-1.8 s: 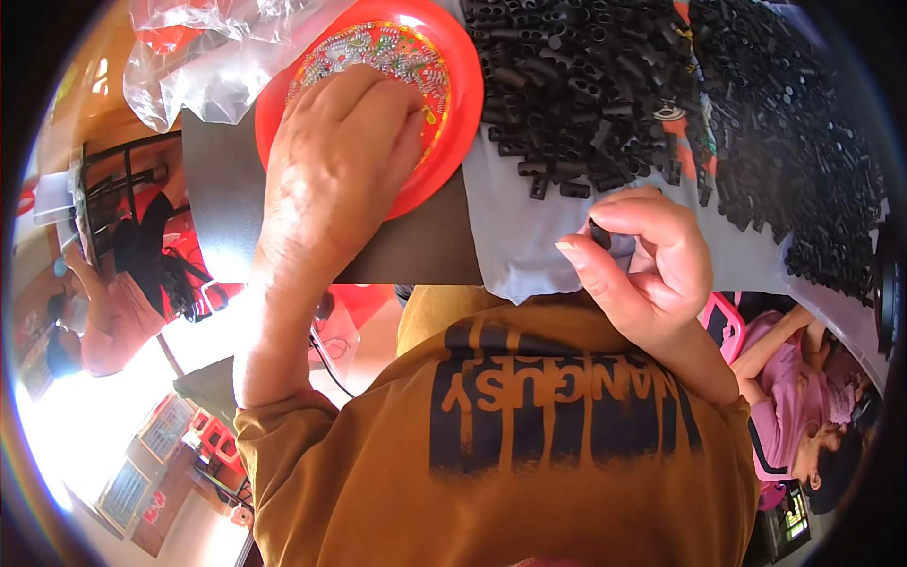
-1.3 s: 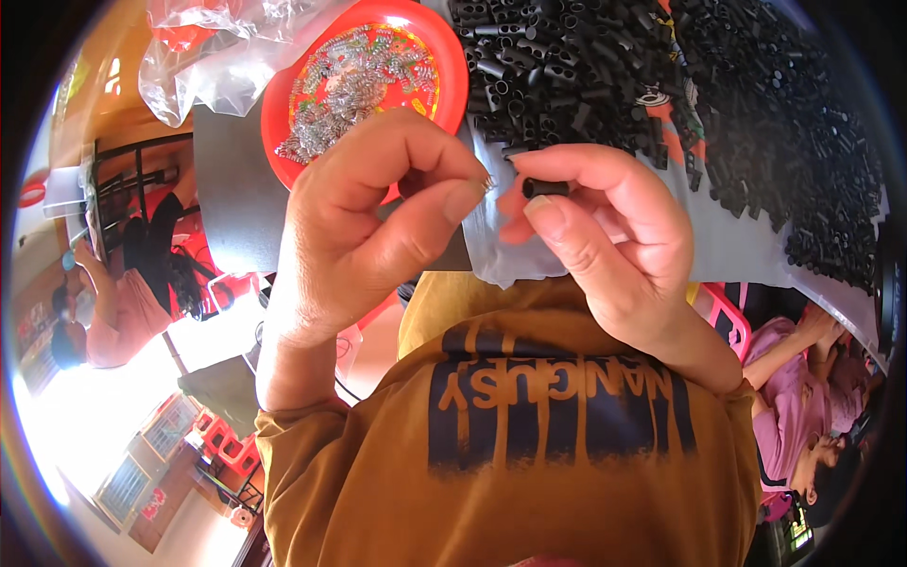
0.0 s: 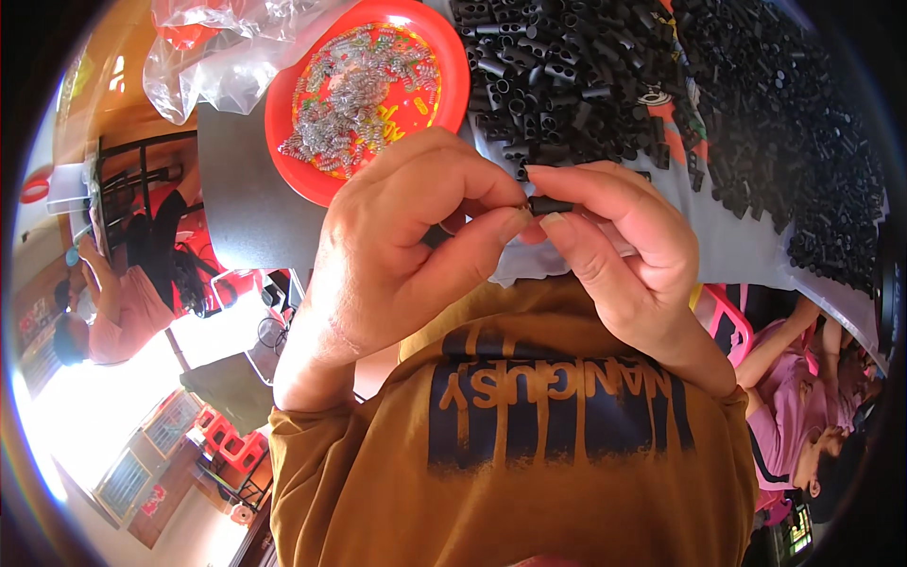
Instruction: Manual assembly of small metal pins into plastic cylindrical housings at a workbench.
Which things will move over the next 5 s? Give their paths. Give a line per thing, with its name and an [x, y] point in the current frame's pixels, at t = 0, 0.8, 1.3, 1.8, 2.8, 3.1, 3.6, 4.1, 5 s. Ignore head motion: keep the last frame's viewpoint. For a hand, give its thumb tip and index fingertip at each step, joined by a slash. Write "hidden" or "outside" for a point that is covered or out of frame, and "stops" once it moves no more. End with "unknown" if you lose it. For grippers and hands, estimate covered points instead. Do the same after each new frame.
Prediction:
black plastic cylindrical housing: [550, 206] [626, 216] [714, 274] [718, 267] [696, 254] [695, 251] [683, 251] [667, 249] hidden
small metal spring: [526, 207] [621, 215] [714, 274] [717, 267] hidden hidden hidden hidden hidden
black plastic plunger insert: hidden hidden hidden hidden [704, 235] [697, 234] [681, 238] [659, 241] hidden
left hand: [503, 226]/[490, 209] [586, 218]/[603, 185] [655, 189]/[685, 173] [646, 164]/[685, 149] [682, 234]/[704, 203] [681, 251]/[702, 210] [645, 238]/[688, 204] [624, 250]/[675, 200] [625, 250]/[666, 192]
right hand: [545, 226]/[536, 178] [603, 235]/[622, 198] [693, 278]/[718, 253] [697, 275]/[724, 248] [691, 276]/[686, 234] [696, 273]/[680, 236] [661, 268]/[666, 241] [652, 273]/[665, 243] [675, 263]/[640, 240]

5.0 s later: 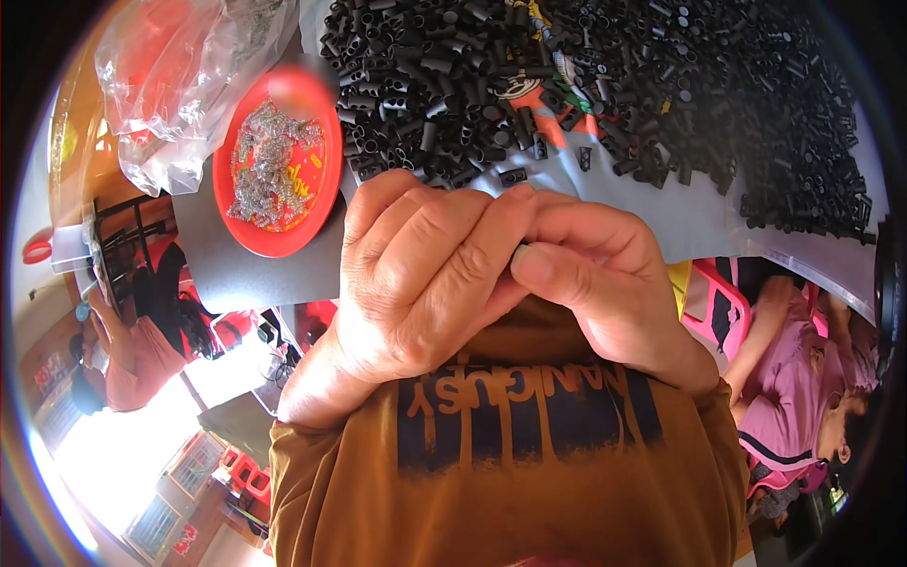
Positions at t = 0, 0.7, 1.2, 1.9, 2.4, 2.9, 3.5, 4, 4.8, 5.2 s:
black plastic cylindrical housing: hidden hidden hidden hidden hidden hidden hidden [552, 247] [538, 251] [534, 253]
left hand: [510, 254]/[512, 187] [511, 247]/[509, 194] [453, 95]/outside [529, 132]/[561, 108] [519, 131]/[536, 107] [530, 148]/[545, 127] [559, 232]/[572, 194] [379, 212]/[378, 179] [294, 168]/[294, 147] [297, 144]/[297, 127]
right hand: [529, 261]/[490, 245] [548, 237]/[499, 249] [564, 264]/[551, 248] [537, 344]/[564, 328] [507, 349]/[548, 331] [518, 333]/[541, 324] [602, 259]/[607, 186] [537, 263]/[536, 222] [529, 267]/[526, 232] [523, 271]/[521, 235]

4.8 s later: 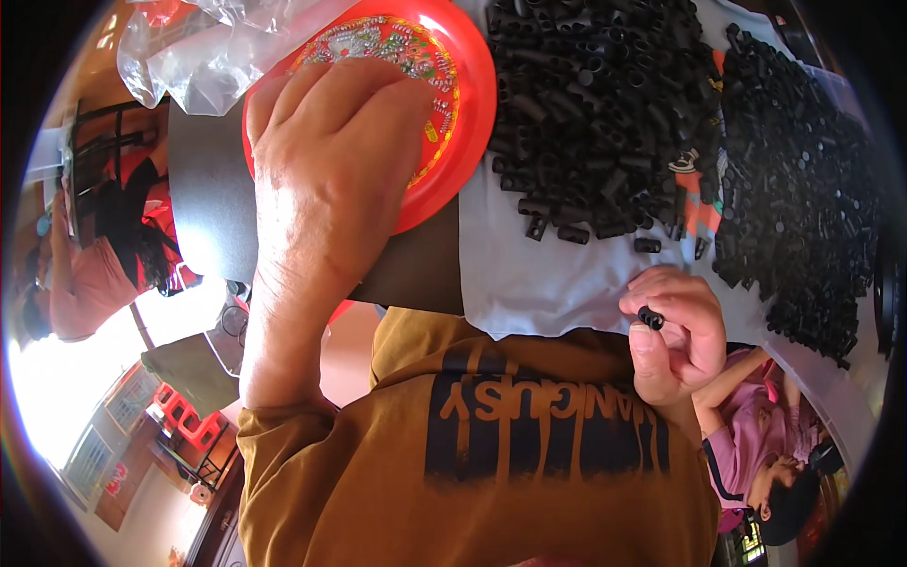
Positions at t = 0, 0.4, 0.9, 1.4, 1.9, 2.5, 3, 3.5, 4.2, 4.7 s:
black plastic cylindrical housing: [651, 318] [649, 320] [646, 321] [648, 318] [647, 319] [647, 319] [648, 318] [641, 321] [647, 341] [666, 343]
left hand: [399, 120]/[415, 95] [413, 90]/[426, 69] [409, 92]/[411, 75] [417, 84]/[422, 71] [407, 83]/[412, 70] [413, 81]/[417, 66] [405, 106]/[412, 89] [596, 313]/[635, 325] [606, 341]/[657, 343] [635, 346]/[669, 338]
right hand: [631, 325]/[652, 300] [626, 327]/[650, 303] [624, 324]/[649, 303] [623, 322]/[647, 300] [623, 324]/[647, 303] [623, 323]/[646, 301] [624, 321]/[649, 301] [625, 325]/[652, 307] [623, 339]/[656, 332] [645, 345]/[678, 334]

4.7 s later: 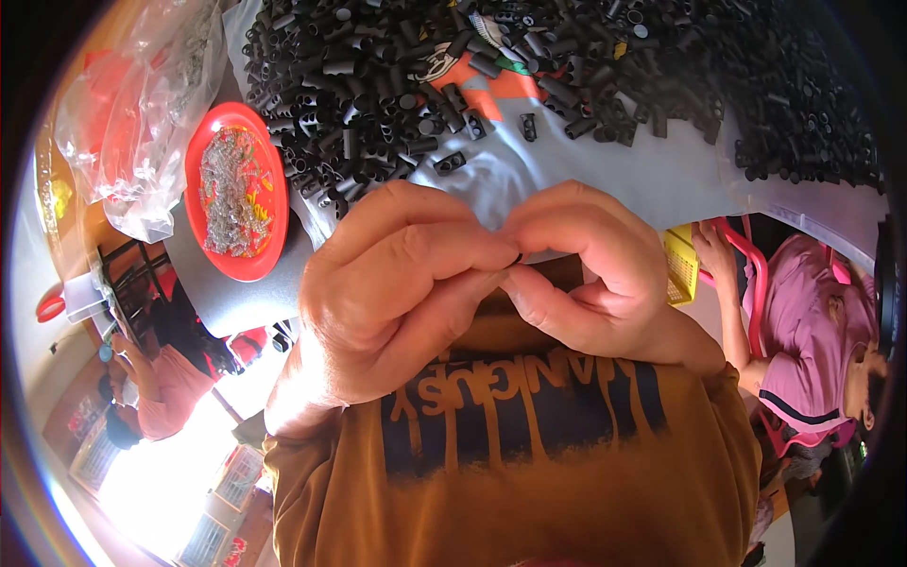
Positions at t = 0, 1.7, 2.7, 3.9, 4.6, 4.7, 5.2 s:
black plastic cylindrical housing: [517, 259] [498, 224] [464, 314] [463, 276] [490, 263] [489, 252] [493, 271]
left hand: [472, 277]/[489, 253] [468, 245]/[476, 195] [430, 337]/[463, 288] [466, 284]/[445, 202] [482, 256]/[470, 205] [489, 247]/[478, 175] [501, 269]/[482, 188]
right hand: [501, 271]/[508, 242] [499, 263]/[488, 225] [484, 302]/[444, 296] [477, 267]/[443, 253] [496, 251]/[466, 246] [500, 245]/[474, 237] [499, 260]/[469, 259]

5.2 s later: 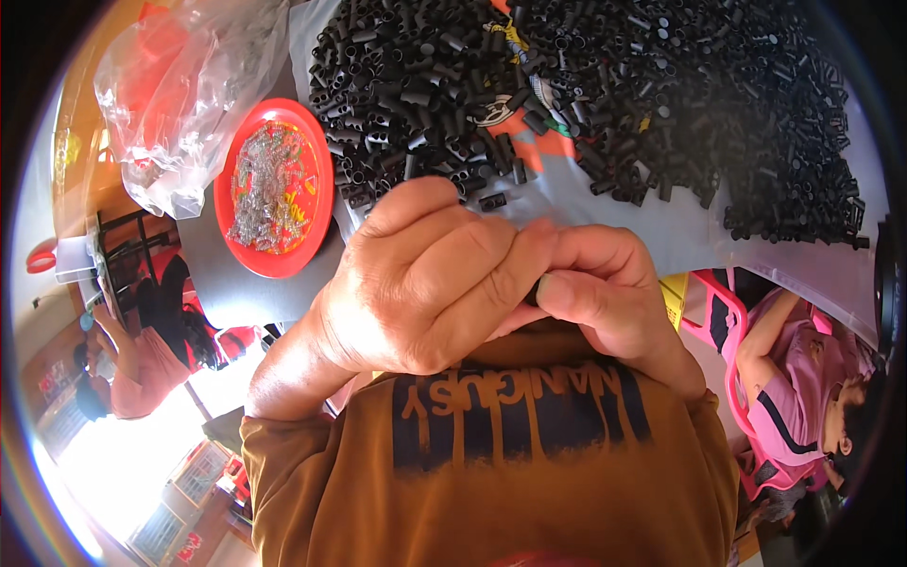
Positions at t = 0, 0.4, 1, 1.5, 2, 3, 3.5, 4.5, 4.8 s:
left hand: [534, 292]/[539, 224] [524, 285]/[517, 227] unknown
right hand: [541, 283]/[515, 280] [553, 276]/[511, 289] [547, 297]/[517, 278] [555, 302]/[530, 294] [538, 311]/[514, 303] [539, 301]/[516, 292] [574, 280]/[555, 223] [545, 255]/[549, 230] [542, 258]/[547, 230]

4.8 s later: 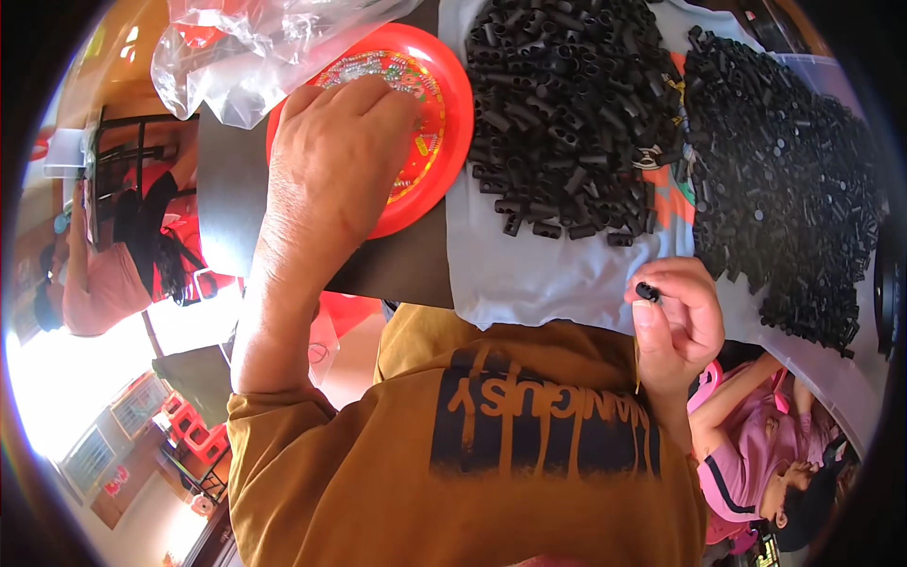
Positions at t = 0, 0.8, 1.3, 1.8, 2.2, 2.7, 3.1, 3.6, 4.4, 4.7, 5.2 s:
black plastic cylindrical housing: [648, 292] [627, 294] [613, 292] [623, 305] [614, 317] [614, 316] [617, 315] [652, 282] [639, 293] [635, 303] [621, 289]
small metal spring: hidden hidden hidden [618, 304] [610, 316] [609, 316] [613, 314] [651, 280] hidden hidden hidden
black plastic plunger insert: hidden hidden hidden hidden hidden hidden hidden [646, 277] hidden hidden [620, 283]
left hand: [395, 125]/[403, 110] [587, 282]/[637, 282] [572, 293]/[632, 279] [612, 290]/[658, 271] [668, 191]/[690, 183] [664, 183]/[682, 178] [661, 188]/[680, 182] [606, 275]/[647, 258] [598, 267]/[659, 273] [596, 279]/[651, 285] [588, 293]/[620, 280]
right hand: [630, 301]/[648, 280] [610, 300]/[637, 285] [601, 300]/[627, 281] [612, 318]/[641, 301] [605, 321]/[631, 306] [603, 319]/[630, 305] [606, 321]/[632, 302] [633, 292]/[663, 270] [625, 305]/[641, 286] [617, 304]/[646, 291] [606, 299]/[642, 289]

